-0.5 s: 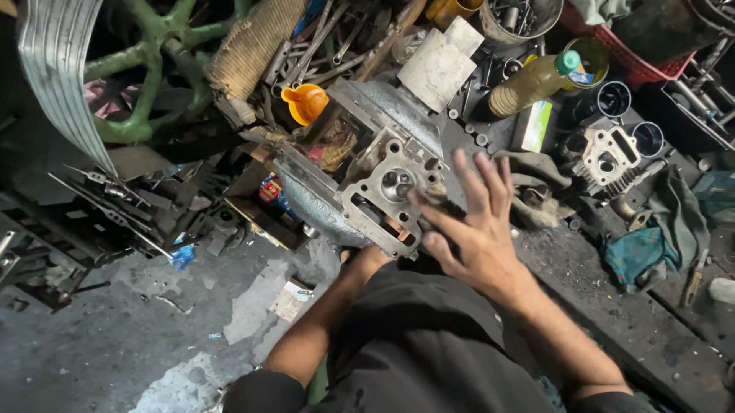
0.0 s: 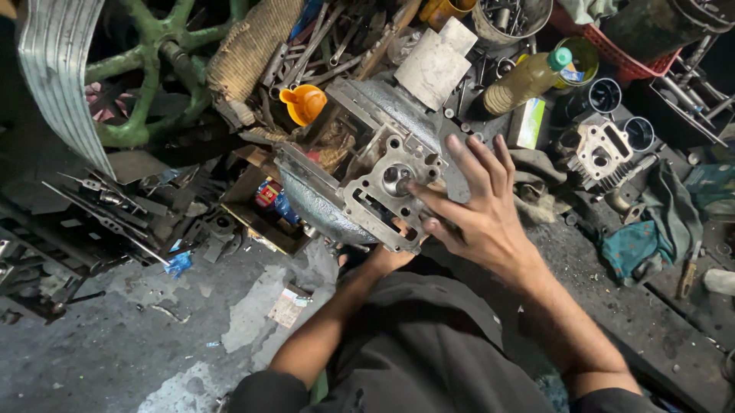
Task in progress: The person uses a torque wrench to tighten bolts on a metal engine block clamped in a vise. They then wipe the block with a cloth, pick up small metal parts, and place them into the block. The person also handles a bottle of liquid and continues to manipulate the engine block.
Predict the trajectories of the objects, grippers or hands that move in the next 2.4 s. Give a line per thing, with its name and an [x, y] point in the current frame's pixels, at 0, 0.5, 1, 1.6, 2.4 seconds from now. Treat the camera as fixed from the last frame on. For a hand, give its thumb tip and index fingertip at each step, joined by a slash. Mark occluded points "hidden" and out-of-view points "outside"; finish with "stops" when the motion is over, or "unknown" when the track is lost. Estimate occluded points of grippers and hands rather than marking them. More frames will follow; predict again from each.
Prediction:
left hand: [430, 233]/[429, 226] [425, 223]/[424, 215] [422, 229]/[420, 219] [402, 203]/[403, 191] [411, 205]/[425, 188]
right hand: [424, 216]/[411, 186] [461, 162]/[462, 138] [424, 187]/[456, 153] [416, 199]/[419, 174] [435, 203]/[446, 179]

